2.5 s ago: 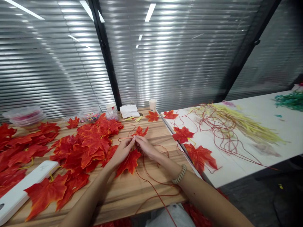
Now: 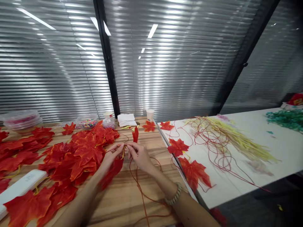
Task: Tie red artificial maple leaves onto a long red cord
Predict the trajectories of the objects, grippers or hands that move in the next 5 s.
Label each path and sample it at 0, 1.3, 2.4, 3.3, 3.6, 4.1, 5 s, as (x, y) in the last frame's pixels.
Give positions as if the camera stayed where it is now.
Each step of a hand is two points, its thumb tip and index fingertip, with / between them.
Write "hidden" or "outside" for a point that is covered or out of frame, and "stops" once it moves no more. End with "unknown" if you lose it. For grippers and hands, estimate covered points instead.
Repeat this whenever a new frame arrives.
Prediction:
large red maple leaf: (112, 172) (116, 171) (125, 173) (125, 151) (116, 143) (122, 166) (114, 140)
small red maple leaf: (135, 135) (137, 139) (141, 136) (148, 131) (146, 132) (140, 133) (145, 135)
long red cord: (140, 187) (134, 180) (145, 186) (149, 182) (147, 174) (143, 173) (142, 171)
left hand: (125, 146)/(125, 148) (127, 147)/(130, 147) (133, 155)/(131, 139) (131, 152)/(135, 152) (119, 141)/(123, 138) (122, 141)/(123, 135) (112, 144)/(113, 136)
right hand: (128, 146)/(123, 147) (130, 149)/(129, 150) (137, 144)/(134, 144) (144, 137)/(142, 135) (141, 139)/(139, 136) (138, 141)/(134, 138) (135, 144)/(134, 145)

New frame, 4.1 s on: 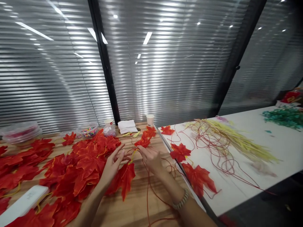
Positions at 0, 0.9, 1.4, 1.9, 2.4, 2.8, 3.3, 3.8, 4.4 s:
large red maple leaf: (126, 177) (117, 150) (127, 154) (142, 139) (166, 135) (176, 102) outside (123, 152) (126, 151)
small red maple leaf: (143, 141) (147, 143) (152, 142) (152, 143) (173, 137) (181, 119) (136, 51) (138, 156) (138, 157)
long red cord: (149, 183) (147, 181) (150, 187) (158, 186) (164, 177) (161, 170) (163, 157) (138, 183) (134, 181)
left hand: (125, 151)/(126, 144) (115, 154)/(116, 146) (108, 151)/(107, 149) (106, 152)/(107, 149) (108, 156)/(113, 151) (106, 156)/(112, 152) (113, 154)/(114, 153) (109, 151)/(111, 151) (122, 154)/(122, 156)
right hand: (141, 150)/(137, 147) (138, 152)/(137, 154) (142, 149)/(140, 148) (157, 139)/(154, 139) (181, 133)/(177, 138) (189, 112)/(191, 117) (143, 30)/(140, 38) (141, 145)/(140, 150) (144, 153)/(142, 152)

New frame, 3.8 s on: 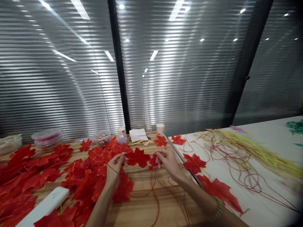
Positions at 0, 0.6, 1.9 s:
large red maple leaf: (138, 158) (141, 157) (132, 158)
small red maple leaf: (153, 161) (153, 163) (150, 169)
long red cord: (155, 189) (150, 188) (151, 199)
left hand: (126, 155)/(127, 156) (137, 159)/(136, 162) (133, 162)/(133, 159)
right hand: (156, 151)/(155, 156) (158, 159)/(156, 159) (155, 165)/(153, 165)

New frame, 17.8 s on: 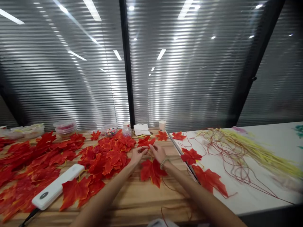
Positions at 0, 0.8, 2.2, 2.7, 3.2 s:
large red maple leaf: (152, 172) (151, 164) (153, 168) stops
small red maple leaf: (146, 142) (148, 139) (153, 141) (154, 141) (150, 143)

